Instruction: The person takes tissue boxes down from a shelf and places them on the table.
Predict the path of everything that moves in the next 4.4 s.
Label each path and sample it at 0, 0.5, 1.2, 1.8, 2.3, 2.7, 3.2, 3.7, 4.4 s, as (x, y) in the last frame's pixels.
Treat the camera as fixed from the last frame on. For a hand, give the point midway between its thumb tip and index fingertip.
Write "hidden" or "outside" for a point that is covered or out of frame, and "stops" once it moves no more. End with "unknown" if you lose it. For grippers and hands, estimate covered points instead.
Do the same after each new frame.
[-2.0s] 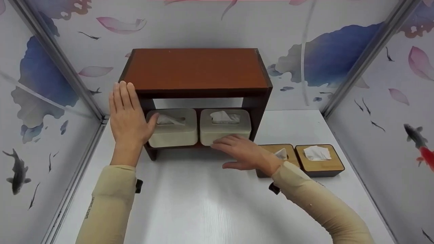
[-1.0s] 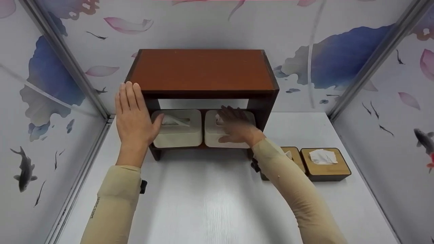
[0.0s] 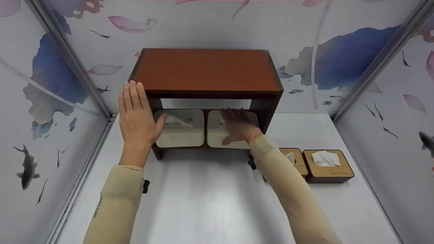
cream tissue box: (233, 127) (233, 127) (233, 130) (235, 135) (235, 140) (235, 146) (233, 152) (234, 158) (238, 171)
right hand: (225, 128) (224, 127) (225, 129) (225, 135) (227, 139) (226, 145) (224, 152) (225, 158) (229, 171)

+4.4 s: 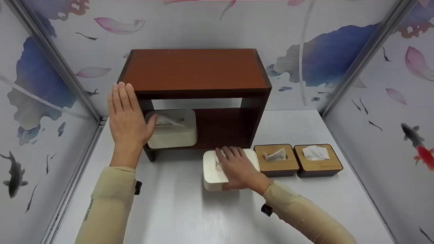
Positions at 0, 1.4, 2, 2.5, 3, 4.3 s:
cream tissue box: (231, 169) (248, 185) (264, 186) (280, 185) (295, 185) (324, 185)
right hand: (223, 169) (239, 183) (254, 184) (271, 184) (286, 184) (318, 185)

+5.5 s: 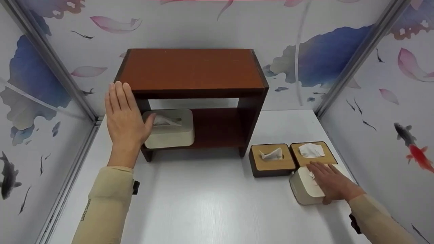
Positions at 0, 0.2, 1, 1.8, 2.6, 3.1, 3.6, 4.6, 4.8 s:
right hand: (317, 184) (315, 183) (275, 169) (235, 163) (206, 152) (195, 143) (184, 133) (176, 126) unknown

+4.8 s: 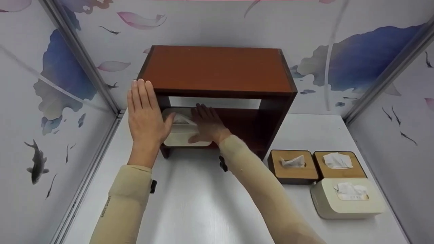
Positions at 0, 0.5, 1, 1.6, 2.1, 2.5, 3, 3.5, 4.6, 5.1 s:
cream tissue box: (186, 126) (186, 126) (186, 126) (186, 126) (186, 128) (186, 126) (191, 128) (201, 132) (223, 166) (234, 176)

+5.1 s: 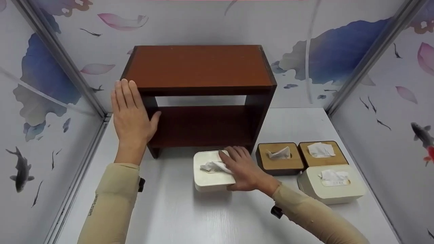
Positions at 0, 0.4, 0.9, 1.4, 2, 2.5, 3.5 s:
cream tissue box: (222, 170) (235, 177) (249, 183) (262, 187) (277, 186) (282, 185) (282, 185)
right hand: (226, 171) (238, 177) (252, 183) (264, 187) (279, 186) (284, 186) (282, 183)

